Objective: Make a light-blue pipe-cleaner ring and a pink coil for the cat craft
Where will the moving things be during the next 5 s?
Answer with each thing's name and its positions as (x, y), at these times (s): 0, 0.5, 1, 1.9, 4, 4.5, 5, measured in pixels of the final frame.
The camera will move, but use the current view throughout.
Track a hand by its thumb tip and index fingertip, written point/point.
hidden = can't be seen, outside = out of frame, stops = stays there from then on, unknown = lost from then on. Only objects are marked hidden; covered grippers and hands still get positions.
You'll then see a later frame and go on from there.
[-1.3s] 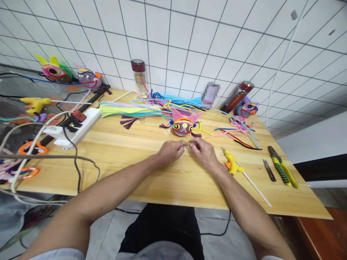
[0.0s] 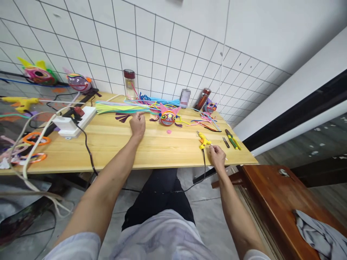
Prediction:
yellow hot glue gun: (203, 141) (203, 141) (203, 141) (203, 141) (207, 133) (217, 133) (205, 135)
left hand: (141, 116)/(144, 113) (144, 120)/(147, 117) (149, 117)/(152, 115) (150, 117)/(153, 116) (151, 119)/(154, 119) stops
right hand: (211, 146)/(210, 149) (210, 146)/(209, 150) (210, 147)/(209, 150) (210, 146)/(210, 151) (208, 135)/(210, 137) (218, 136)/(218, 140) (207, 137)/(209, 139)

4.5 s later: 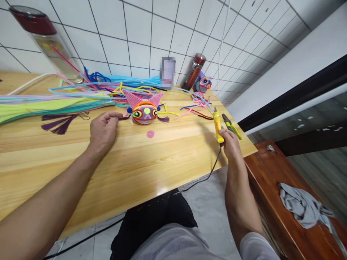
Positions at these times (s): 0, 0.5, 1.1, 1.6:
yellow hot glue gun: (218, 127) (201, 128) (200, 126) (199, 125)
right hand: (220, 132)/(220, 136) (203, 131)/(206, 132) (192, 139)/(192, 139) (197, 128)/(196, 129)

